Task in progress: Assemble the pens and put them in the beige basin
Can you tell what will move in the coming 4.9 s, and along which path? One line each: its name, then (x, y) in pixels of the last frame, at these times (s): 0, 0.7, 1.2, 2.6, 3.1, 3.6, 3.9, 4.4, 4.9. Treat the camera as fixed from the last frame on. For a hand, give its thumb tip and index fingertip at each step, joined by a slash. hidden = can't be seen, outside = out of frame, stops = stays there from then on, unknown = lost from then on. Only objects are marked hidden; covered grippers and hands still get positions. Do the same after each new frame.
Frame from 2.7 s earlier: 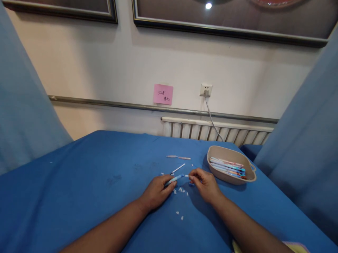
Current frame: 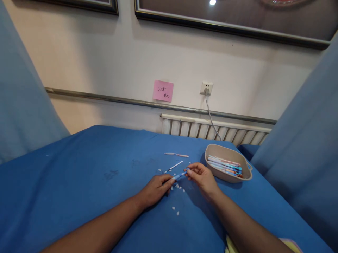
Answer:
light blue pen: (178, 176) (179, 176) (201, 160) hidden hidden hidden hidden hidden hidden
dark blue pen cap: (186, 170) (188, 169) (213, 157) hidden hidden hidden hidden hidden hidden
white pen refill: (175, 166) (175, 166) (175, 166) (175, 166) (175, 166) (176, 165) (177, 168) (189, 172) (189, 172)
left hand: (176, 180)/(173, 191) (178, 181)/(176, 185) (201, 163)/(200, 164) unknown
right hand: (187, 171)/(188, 169) (183, 181)/(184, 168) (192, 174)/(187, 169) unknown

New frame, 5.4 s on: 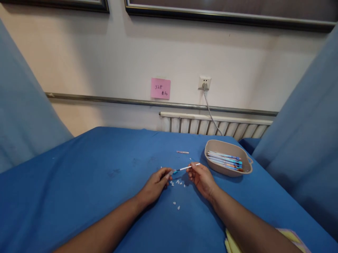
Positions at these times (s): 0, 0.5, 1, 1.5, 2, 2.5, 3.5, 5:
white pen refill: (187, 167) (186, 169) (180, 174) (169, 167) (166, 164) (177, 175) (194, 162) (191, 167)
translucent pen front barrel: (169, 174) (172, 176) (173, 181) (166, 172) (163, 171) hidden hidden hidden
left hand: (172, 175)/(175, 173) (174, 177)/(179, 176) (177, 179)/(178, 184) (171, 170)/(173, 171) (166, 166)/(169, 168) (178, 179)/(179, 182) (179, 172)/(178, 175) (182, 172)/(178, 172)
right hand: (192, 163)/(190, 167) (189, 165)/(188, 169) (189, 166)/(186, 165) (185, 173)/(182, 172) (181, 181)/(176, 181) (182, 169)/(181, 173) (198, 158)/(197, 162) (186, 167)/(186, 170)

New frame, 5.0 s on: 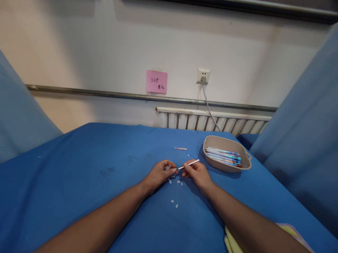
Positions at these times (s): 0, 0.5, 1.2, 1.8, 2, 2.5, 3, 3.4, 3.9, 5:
white pen refill: (189, 164) (193, 160) (192, 161) (190, 164) (188, 165) (183, 170) (181, 164) (169, 154) (174, 159) (183, 174)
pink patterned pen rear barrel: (181, 148) (181, 148) (181, 148) (181, 148) (181, 148) (181, 148) (181, 148) (179, 149) (190, 156) (198, 171)
left hand: (180, 170)/(176, 170) (174, 163)/(177, 167) (180, 170)/(181, 172) (181, 171)/(181, 174) (181, 171)/(181, 174) (181, 173)/(184, 175) (178, 167)/(178, 172) (167, 158)/(168, 161) (172, 162)/(173, 166) (180, 178)/(182, 179)
right hand: (184, 165)/(184, 168) (189, 161)/(187, 163) (187, 162)/(187, 165) (188, 162)/(184, 163) (199, 154)/(193, 153) (188, 161)/(183, 164) (191, 159)/(185, 161) (182, 152)/(180, 146) (190, 156)/(190, 156) (193, 171)/(194, 172)

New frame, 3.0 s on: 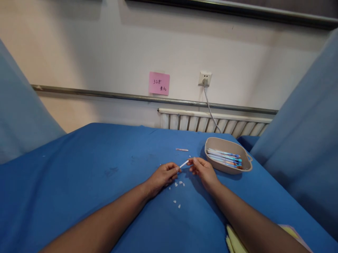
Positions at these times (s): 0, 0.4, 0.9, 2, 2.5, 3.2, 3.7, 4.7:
white pen refill: (183, 164) (172, 155) (177, 159) (186, 174) (184, 176) (185, 177) (187, 175) (186, 167)
translucent pen front barrel: (176, 169) hidden hidden (177, 176) (178, 178) (178, 178) (178, 177) (178, 170)
pink patterned pen rear barrel: (182, 150) (182, 150) (192, 157) (200, 172) (199, 173) (199, 174) (201, 172) (205, 168)
left hand: (181, 167)/(180, 173) (170, 158)/(171, 162) (175, 163)/(175, 167) (183, 178)/(185, 179) (184, 180)/(187, 177) (185, 180)/(187, 179) (183, 179)/(187, 179) (182, 171)/(180, 175)
right hand: (194, 160)/(187, 161) (183, 153)/(182, 147) (192, 157)/(192, 157) (196, 171)/(197, 172) (194, 175)/(195, 174) (194, 175)/(195, 176) (196, 174)/(197, 173) (207, 167)/(208, 168)

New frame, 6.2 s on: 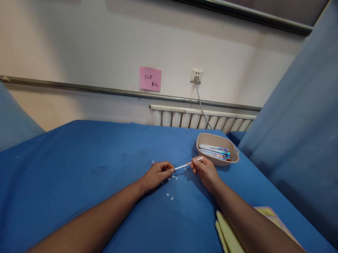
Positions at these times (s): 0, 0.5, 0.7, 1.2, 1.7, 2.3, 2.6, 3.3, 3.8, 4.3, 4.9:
pink patterned pen rear barrel: (195, 161) (189, 170) (190, 170) (191, 169) (191, 169) (191, 170) (190, 170) (186, 171) (185, 172) (185, 174) (183, 175)
left hand: (176, 170)/(174, 174) (177, 178)/(179, 173) (178, 178)/(179, 174) (177, 175)/(182, 174) (176, 177)/(180, 175) (178, 180)/(180, 179) (179, 176)/(181, 175) (177, 176)/(179, 171) (177, 174)/(177, 177) (179, 175)/(176, 177) (178, 177)/(174, 178)
right hand: (194, 160)/(193, 163) (184, 175)/(184, 173) (184, 175)/(184, 172) (184, 174)/(185, 171) (185, 172)/(185, 171) (185, 174)/(185, 172) (184, 173)/(185, 173) (185, 172)/(183, 173) (184, 175)/(183, 174) (182, 176)/(182, 174) (181, 176)/(182, 179)

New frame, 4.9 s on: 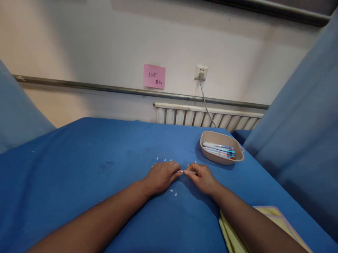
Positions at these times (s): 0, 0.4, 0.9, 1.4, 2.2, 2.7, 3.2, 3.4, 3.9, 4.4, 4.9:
translucent pen front barrel: (179, 171) (179, 171) (180, 170) (181, 169) (179, 169) (180, 171) (176, 166) (176, 164) (176, 166) (178, 167) (178, 163)
pink patterned pen rear barrel: (186, 171) (187, 172) (189, 170) (191, 168) (192, 167) (187, 171) (186, 169) (187, 168) (187, 169) (189, 170) (191, 167)
left hand: (182, 174)/(178, 174) (183, 174)/(179, 174) (181, 171)/(178, 175) (181, 171)/(179, 175) (177, 165)/(180, 164) (182, 168)/(181, 164) (181, 168)/(177, 170) (181, 165)/(179, 163) (180, 168)/(178, 168) (179, 166)/(176, 168) (176, 162)/(174, 163)
right hand: (184, 172)/(186, 175) (186, 168)/(188, 172) (186, 169)/(187, 171) (186, 169)/(188, 169) (186, 169)/(188, 170) (185, 174)/(183, 174) (187, 171)/(185, 172) (187, 169)/(185, 170) (187, 171)/(185, 172) (186, 171)/(184, 172) (188, 169)/(186, 168)

